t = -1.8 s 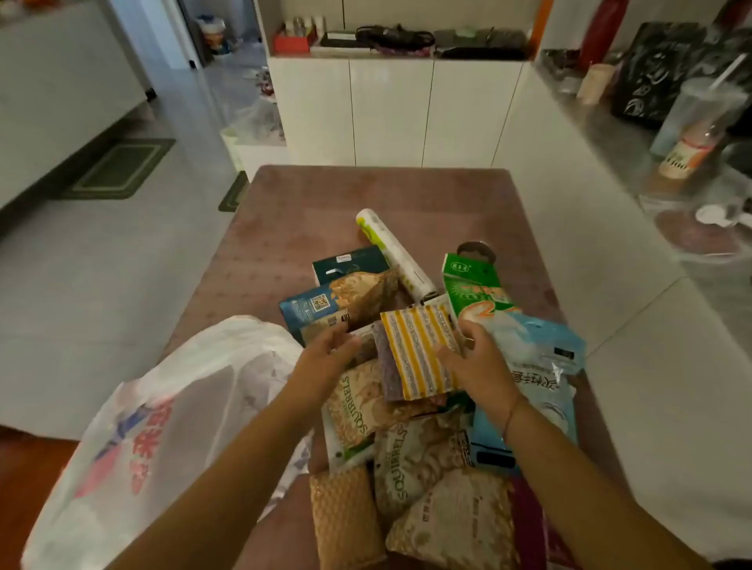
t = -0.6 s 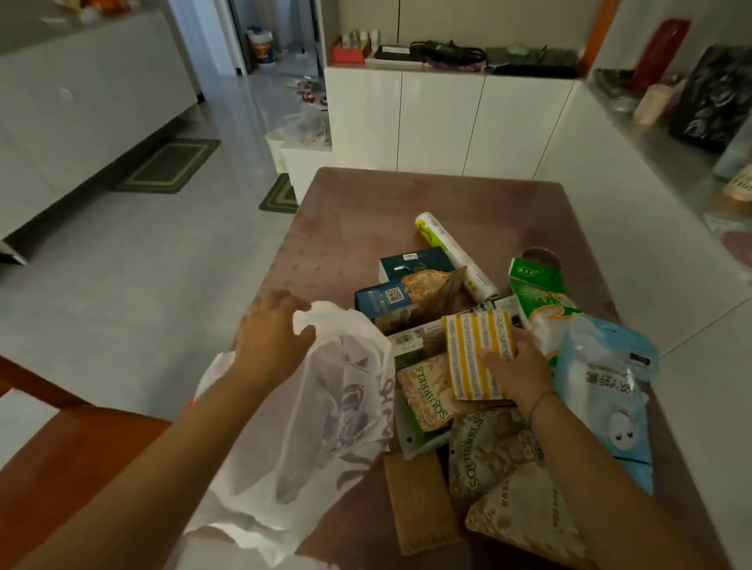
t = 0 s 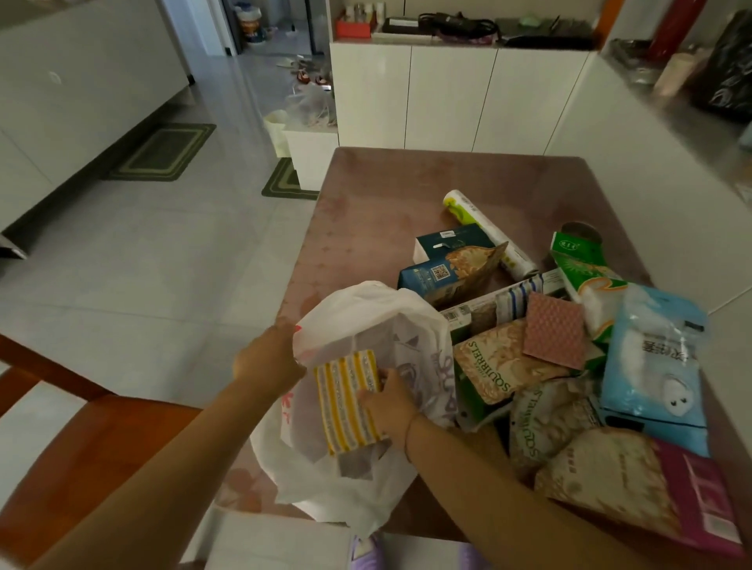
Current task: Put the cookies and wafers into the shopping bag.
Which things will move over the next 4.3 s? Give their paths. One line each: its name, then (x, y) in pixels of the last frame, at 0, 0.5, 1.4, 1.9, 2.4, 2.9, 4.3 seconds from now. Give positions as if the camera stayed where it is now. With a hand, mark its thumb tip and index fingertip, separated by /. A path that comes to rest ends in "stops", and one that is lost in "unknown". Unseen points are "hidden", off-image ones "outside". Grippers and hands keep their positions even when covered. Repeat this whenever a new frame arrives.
pink wafer-textured pad: (555, 330) (550, 324) (465, 468) (473, 487) (473, 487) (428, 491) (379, 355)
tan wafer-textured pad: (484, 447) (484, 447) (503, 458) (518, 466) (551, 418) (464, 496) (381, 338)
blue striped sponge pad: (518, 299) (518, 299) (518, 299) (518, 299) (518, 299) (518, 299) (500, 306)
right hand: (361, 391)/(368, 377) (542, 327)/(593, 329) (467, 468)/(489, 427) (493, 422)/(499, 414) (568, 384)/(569, 376) (474, 461)/(480, 463) (503, 307)/(503, 305)

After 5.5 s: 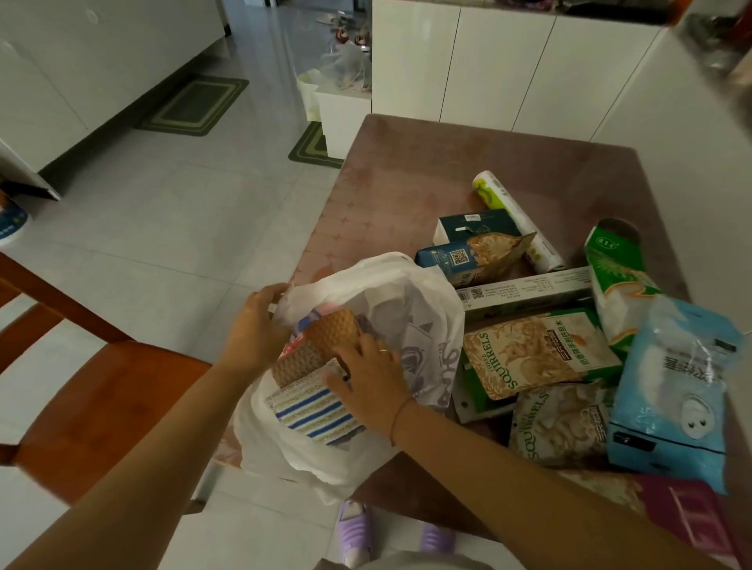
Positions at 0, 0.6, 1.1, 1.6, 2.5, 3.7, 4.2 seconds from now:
white plastic shopping bag: (358, 370) (356, 377) (355, 375) (344, 377) (323, 364) (333, 351) (330, 348)
blue striped sponge pad: (315, 405) (330, 392) stops
green and tan snack pouch: (538, 353) (538, 353) (536, 349) (564, 252) (325, 344) (311, 371) (311, 371)
olive and tan Squirrels snack pouch: (562, 424) (562, 424) (562, 424) (562, 424) (562, 424) (561, 401) (522, 323)
left hand: (303, 320)/(289, 288) (316, 324)/(297, 284) (328, 317)/(319, 279) (325, 275)/(315, 295) (306, 296)/(293, 283) (310, 295)/(296, 296) (307, 293)/(295, 297)
right hand: (321, 375)/(332, 349) (470, 341)/(465, 300) (514, 385)/(507, 320) (576, 240)/(568, 259) (329, 346)/(375, 311) (558, 386)/(575, 379) (539, 293)/(537, 304)

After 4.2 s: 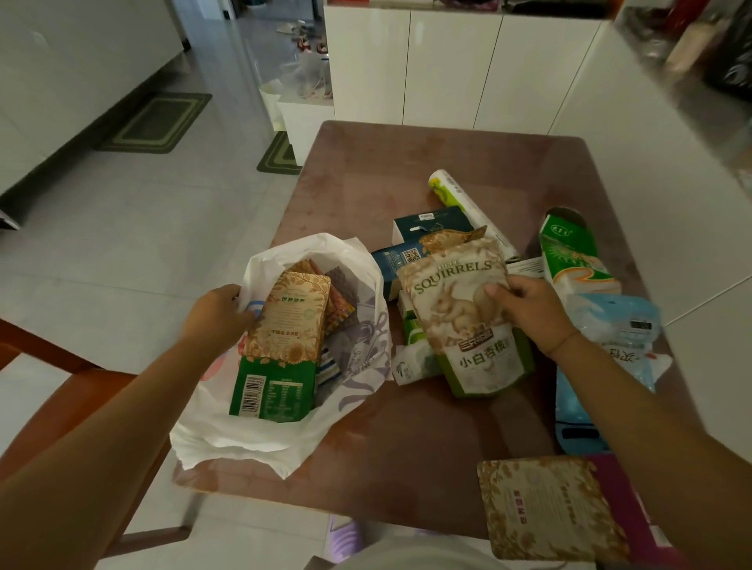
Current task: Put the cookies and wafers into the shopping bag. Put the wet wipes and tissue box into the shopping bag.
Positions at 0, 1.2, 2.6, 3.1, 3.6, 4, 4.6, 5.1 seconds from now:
white plastic shopping bag: (288, 358) (281, 348) (278, 352) (281, 353) (322, 331) (344, 333) (348, 333) (344, 380)
olive and tan Squirrels snack pouch: (466, 317) (251, 331) (339, 382) stops
green wet wipes pack: (414, 331) (414, 331) (322, 320) (391, 329) stops
flat white printed packet: (414, 365) (414, 365) (414, 365) (414, 365) (414, 365) (414, 365) (495, 385) (363, 290)
left hand: (260, 306)/(248, 311) (243, 268)/(248, 286) (236, 291)/(235, 303) (233, 287)/(235, 307) (244, 272)/(248, 295) (254, 276)/(254, 298) (267, 274)/(267, 302) (268, 266)/(273, 295)
right hand: (487, 286)/(486, 297) (260, 333)/(258, 333) (315, 299)/(333, 299) (356, 347)/(365, 349) (401, 275)/(397, 287) (470, 389)/(475, 343) (483, 361)/(492, 357) (399, 280)/(395, 276)

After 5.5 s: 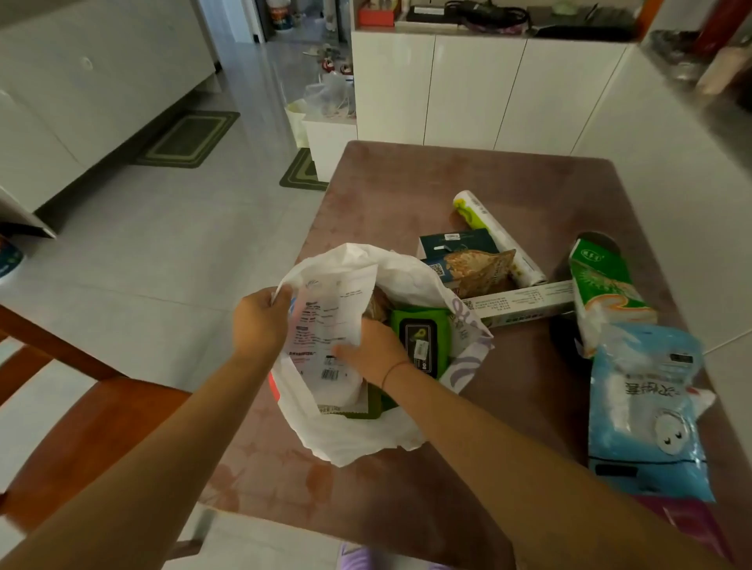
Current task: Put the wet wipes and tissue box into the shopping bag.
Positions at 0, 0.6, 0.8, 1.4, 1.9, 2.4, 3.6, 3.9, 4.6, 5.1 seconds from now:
white plastic shopping bag: (374, 355) (368, 352) (369, 352) (371, 357) (376, 356) (352, 358) (373, 357) (377, 357) (366, 356) (356, 358)
magenta and tan snack pouch: (687, 523) (609, 565) (628, 569) (518, 453) (521, 456) (468, 354) (335, 314) stops
blue and tan Squirrels snack pouch: (472, 271) (472, 271) (472, 271) (472, 271) (472, 271) (472, 271) (472, 271) (473, 264) (400, 355) (389, 319)
left hand: (286, 285)/(287, 315) (295, 288)/(295, 311) (296, 289)/(293, 315) (299, 294)/(299, 323) (297, 292)/(299, 319) (297, 284)/(302, 316) (293, 284)/(301, 312) (292, 284)/(300, 311) (287, 281)/(296, 307) (279, 284)/(288, 300)
right hand: (331, 341)/(337, 327) outside/(523, 459) outside/(530, 483) (461, 414)/(500, 345) (500, 460)/(510, 430) (468, 344)/(464, 332) (445, 295)/(446, 242) (458, 273)/(468, 261) (404, 329)/(393, 336) (404, 292)/(424, 282)

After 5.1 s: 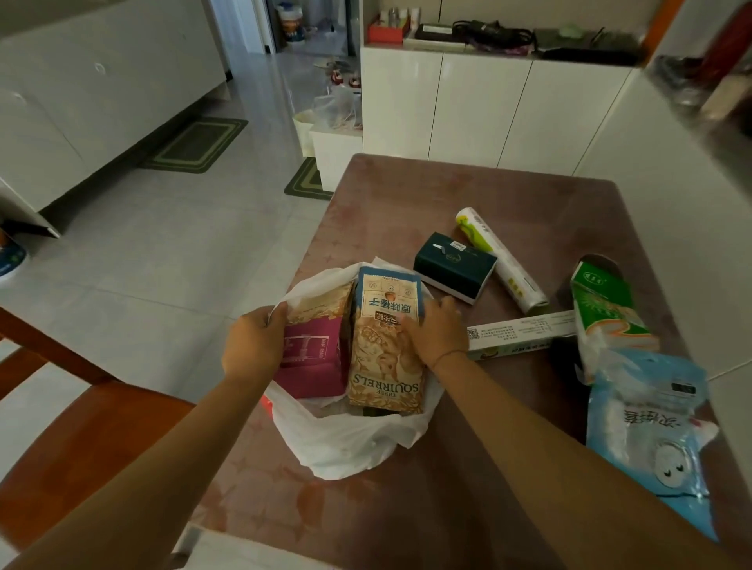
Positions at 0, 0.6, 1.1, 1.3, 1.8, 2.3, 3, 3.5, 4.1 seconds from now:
white plastic shopping bag: (353, 376) (363, 362) (381, 359) (377, 357) (383, 336) (372, 332) (368, 379) (376, 380) (396, 376)
blue and tan Squirrels snack pouch: (387, 341) (405, 331) stops
dark green tissue box: (455, 267) (455, 267) (455, 267) (455, 267) (455, 267) (455, 267) (455, 267) (455, 267) (444, 249)
left hand: (278, 299)/(286, 315) (310, 259)/(314, 270) (337, 274)/(323, 286) (349, 266)/(327, 256) (338, 213)/(333, 225) (412, 446)/(407, 381) (305, 333)/(264, 302) (329, 308)/(331, 313) (326, 295)/(337, 313)
right hand: (404, 310)/(424, 300) (450, 275)/(439, 292) (429, 301)/(441, 290) (439, 302)/(433, 309) (471, 266)/(462, 257) (434, 331)/(446, 327) (449, 368)/(445, 351) (425, 355)/(405, 339) (455, 280)/(464, 238)

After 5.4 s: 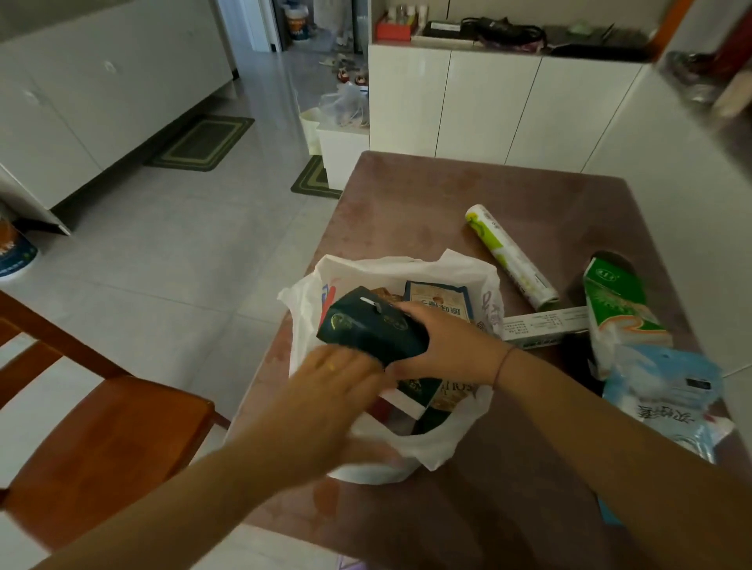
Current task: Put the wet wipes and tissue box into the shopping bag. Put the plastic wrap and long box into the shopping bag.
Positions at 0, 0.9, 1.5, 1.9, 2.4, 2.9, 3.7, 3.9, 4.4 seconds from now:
white plastic shopping bag: (394, 364) (397, 378) (399, 377) (394, 369) (394, 370) (391, 367) (385, 378) (401, 368) (394, 367)
dark green tissue box: (376, 341) (382, 402) (376, 410) (371, 392) (383, 408) (373, 406) stops
plastic wrap roll: (511, 256) (511, 256) (511, 256) (511, 256) (511, 256) (511, 256) (503, 242) (503, 258) (544, 323)
left hand: (389, 454)/(395, 390) (349, 543)/(375, 508) (348, 542)/(375, 498) (365, 516)/(395, 458) (386, 469)/(389, 425) (343, 297)/(330, 315) (368, 274)/(345, 273) (367, 245)/(364, 254) (377, 257)/(343, 248)
right hand: (381, 369)/(380, 309) (395, 427)/(373, 358) (390, 436)/(360, 367) (394, 426)/(372, 337) (378, 432)/(357, 367) (465, 333)/(458, 336) (495, 273)/(524, 257) (499, 279)/(524, 273) (536, 329)/(539, 361)

